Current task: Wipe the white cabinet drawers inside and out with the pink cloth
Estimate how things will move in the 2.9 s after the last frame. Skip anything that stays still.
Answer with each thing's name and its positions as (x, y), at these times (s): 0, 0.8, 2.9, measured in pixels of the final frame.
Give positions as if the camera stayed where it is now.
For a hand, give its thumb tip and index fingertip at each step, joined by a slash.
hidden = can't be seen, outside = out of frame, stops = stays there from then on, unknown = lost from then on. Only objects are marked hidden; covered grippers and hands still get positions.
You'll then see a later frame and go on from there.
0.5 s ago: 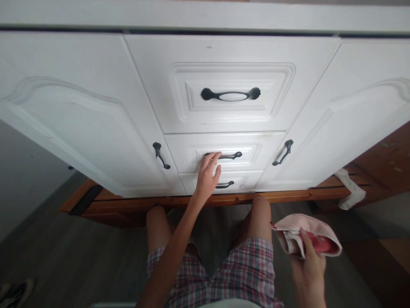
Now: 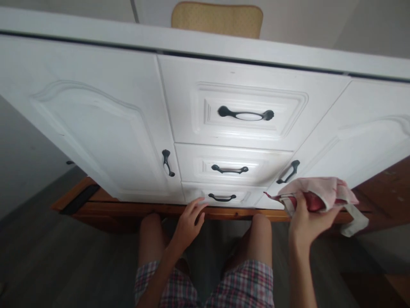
pink cloth: (315, 193) (191, 167) (304, 275)
left hand: (202, 211)/(209, 203) (165, 240)/(172, 239) (222, 208)/(225, 197)
right hand: (299, 189)/(336, 185) (196, 176)/(192, 164) (300, 270)/(296, 253)

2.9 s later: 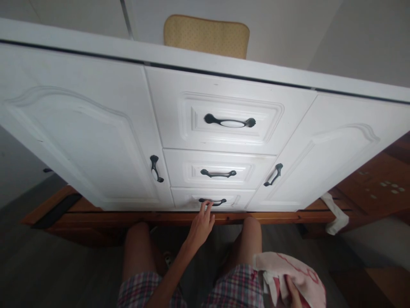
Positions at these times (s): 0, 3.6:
pink cloth: (290, 276) (204, 201)
white drawer with black handle: (213, 200) (207, 248)
left hand: (212, 215)/(215, 203) (209, 291)/(219, 273)
right hand: (286, 271)/(283, 255) (208, 203)/(203, 201)

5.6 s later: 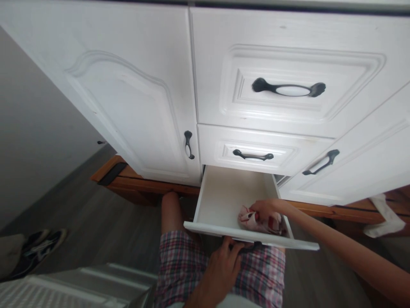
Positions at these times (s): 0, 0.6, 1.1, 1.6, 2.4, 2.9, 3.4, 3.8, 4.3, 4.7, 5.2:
pink cloth: (258, 221) (229, 197) (210, 182) (208, 213) (205, 220) (211, 204) (211, 177) (213, 176) (234, 177) (252, 179) (259, 200)

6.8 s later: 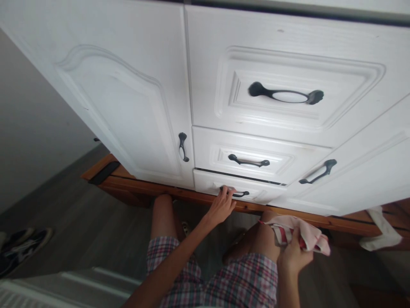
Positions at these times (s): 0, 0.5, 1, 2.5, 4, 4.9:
pink cloth: (298, 233) (281, 196) (258, 183) (280, 194) (262, 238) (236, 205)
left hand: (233, 202)/(236, 192) (233, 199)/(237, 190) (204, 215)/(209, 207) (180, 221)/(186, 217) (210, 207)/(216, 202) (227, 194)/(234, 189)
right hand: (295, 226)/(301, 230) (275, 197)/(285, 197) (251, 182)/(267, 181) (277, 191)/(291, 191) (262, 234)/(270, 227) (240, 197)/(240, 198)

